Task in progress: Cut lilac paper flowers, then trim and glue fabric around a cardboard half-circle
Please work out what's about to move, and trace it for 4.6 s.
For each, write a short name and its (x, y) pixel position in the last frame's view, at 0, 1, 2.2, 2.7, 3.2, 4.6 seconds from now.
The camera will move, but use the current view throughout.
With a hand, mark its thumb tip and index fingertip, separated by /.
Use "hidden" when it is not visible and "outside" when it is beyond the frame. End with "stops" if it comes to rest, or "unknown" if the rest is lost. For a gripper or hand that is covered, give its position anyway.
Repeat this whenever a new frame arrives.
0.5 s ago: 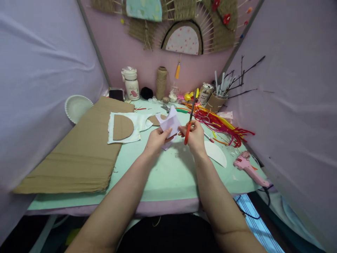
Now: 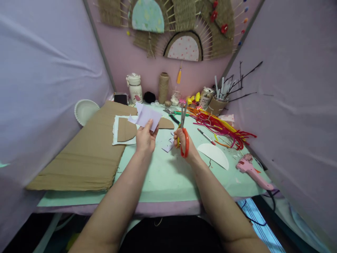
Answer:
red and yellow scissors: (183, 134) (168, 141) (170, 141) (174, 143) (177, 146) (191, 155)
lilac paper sheet: (147, 117) (148, 119) (150, 122) (154, 122) (155, 122) (167, 126)
left hand: (153, 119)/(151, 119) (155, 122)/(151, 123) (158, 122)/(153, 123) (160, 123)/(156, 123) (162, 123)/(159, 123) (172, 129)/(171, 128)
right hand: (177, 128)/(175, 135) (161, 145)/(165, 149) (162, 145)/(169, 150) (167, 147)/(173, 153) (171, 151)/(179, 156) (187, 162)/(194, 166)

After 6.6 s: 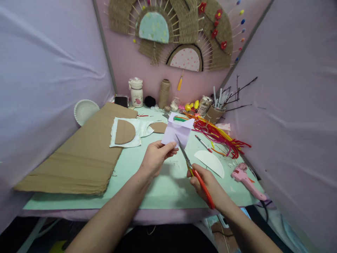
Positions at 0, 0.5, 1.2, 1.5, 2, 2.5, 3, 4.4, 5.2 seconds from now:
red and yellow scissors: (191, 168) (196, 176) (194, 175) (195, 177) (198, 181) (196, 182) (194, 182) (192, 182) (185, 180)
lilac paper sheet: (177, 131) (181, 138) (185, 141) (185, 141) (187, 151) (186, 152) (188, 154) (185, 159) (163, 162)
left hand: (177, 142)/(176, 145) (177, 149)/(176, 150) (179, 148)/(179, 153) (178, 148)/(178, 153) (178, 155)/(176, 162) (172, 150)/(172, 161) (175, 153)/(173, 165) (172, 154)/(171, 166) (165, 158)/(163, 168)
right hand: (187, 177)/(191, 180) (196, 189)/(200, 189) (191, 189)/(193, 184) (191, 189)/(194, 187) (204, 201)/(203, 197) (200, 203)/(199, 198) (198, 204)/(197, 193) (195, 204)/(197, 197) (184, 191)/(192, 193)

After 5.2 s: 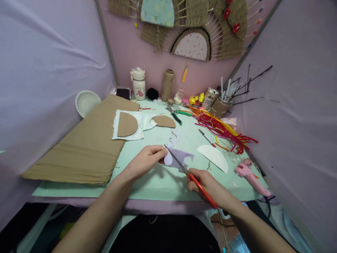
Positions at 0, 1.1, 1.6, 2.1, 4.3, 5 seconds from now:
red and yellow scissors: (188, 174) (173, 159) (173, 159) (173, 159) (173, 159) (172, 156)
small lilac paper flower cutout: (168, 158) (169, 145) (170, 152) (163, 142) (186, 24) hidden
left hand: (168, 151)/(165, 162) (160, 142)/(167, 142) (170, 156)/(171, 154) (165, 146)/(165, 148) unknown
right hand: (186, 184)/(194, 186) (173, 148)/(173, 152) (173, 149)/(175, 153) (168, 143)/(170, 146) (185, 21)/(183, 28) (179, 161)/(179, 157)

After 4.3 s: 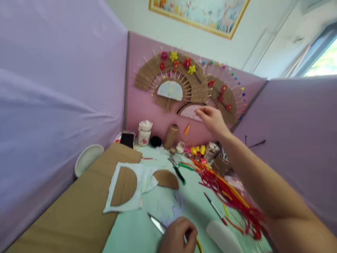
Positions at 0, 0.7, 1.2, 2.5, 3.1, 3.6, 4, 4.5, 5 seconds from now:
red and yellow scissors: (167, 233) (176, 235) (186, 228) (196, 207) (183, 230) stops
lilac paper sheet: outside outside outside outside (177, 239) (185, 240) outside outside outside
right hand: (197, 110)/(194, 112) outside/(189, 252) (198, 252)/outside (195, 223)/(197, 221) (190, 222)/(186, 208) (186, 218)/(190, 207) (193, 219)/(192, 208) (187, 235)/(185, 219) (182, 236)/(181, 229)

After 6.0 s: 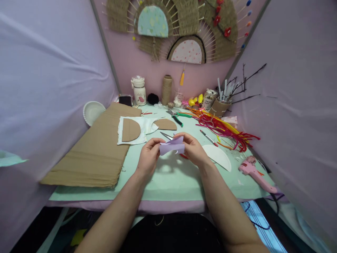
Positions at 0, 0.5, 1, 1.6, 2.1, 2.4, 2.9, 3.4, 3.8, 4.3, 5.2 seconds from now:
lilac paper sheet: (172, 147) (170, 150) (171, 152) (173, 153) (174, 157) (167, 147) (170, 134) (167, 137) (166, 138) stops
left hand: (164, 145)/(165, 143) (161, 141)/(163, 143) (168, 145)/(163, 138) (169, 145)/(169, 147) (169, 147)/(168, 148) (165, 144)/(166, 144) (166, 147)/(169, 145) (170, 145)/(169, 146) (172, 147)/(170, 147) (170, 144)/(169, 147) (169, 146)/(167, 144)
right hand: (177, 144)/(174, 138) (179, 143)/(175, 147) (175, 142)/(175, 140) (174, 142)/(175, 139) (172, 144)/(173, 141) (181, 133)/(173, 140) (177, 136)/(178, 139) (172, 141)/(172, 142) (173, 140)/(174, 144) (171, 142)/(171, 144) (174, 138)/(172, 142)

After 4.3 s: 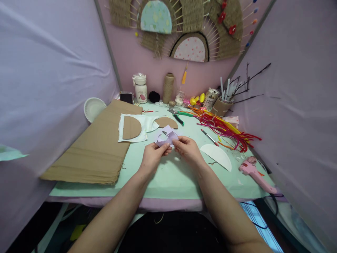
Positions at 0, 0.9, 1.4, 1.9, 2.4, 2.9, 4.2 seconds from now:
lilac paper sheet: (167, 136) (166, 138) (172, 140) (164, 142) (170, 142) stops
left hand: (171, 143)/(170, 145) (170, 144)/(168, 142) (167, 140)/(165, 131) (162, 145)/(156, 133) (162, 141)/(157, 133) (167, 144)/(164, 140) (164, 143)/(165, 143)
right hand: (172, 140)/(172, 142) (176, 137)/(173, 141) (176, 142)/(175, 137) (175, 142)/(178, 130) (175, 141)/(179, 144) (173, 141)/(177, 145) (180, 142)/(178, 141)

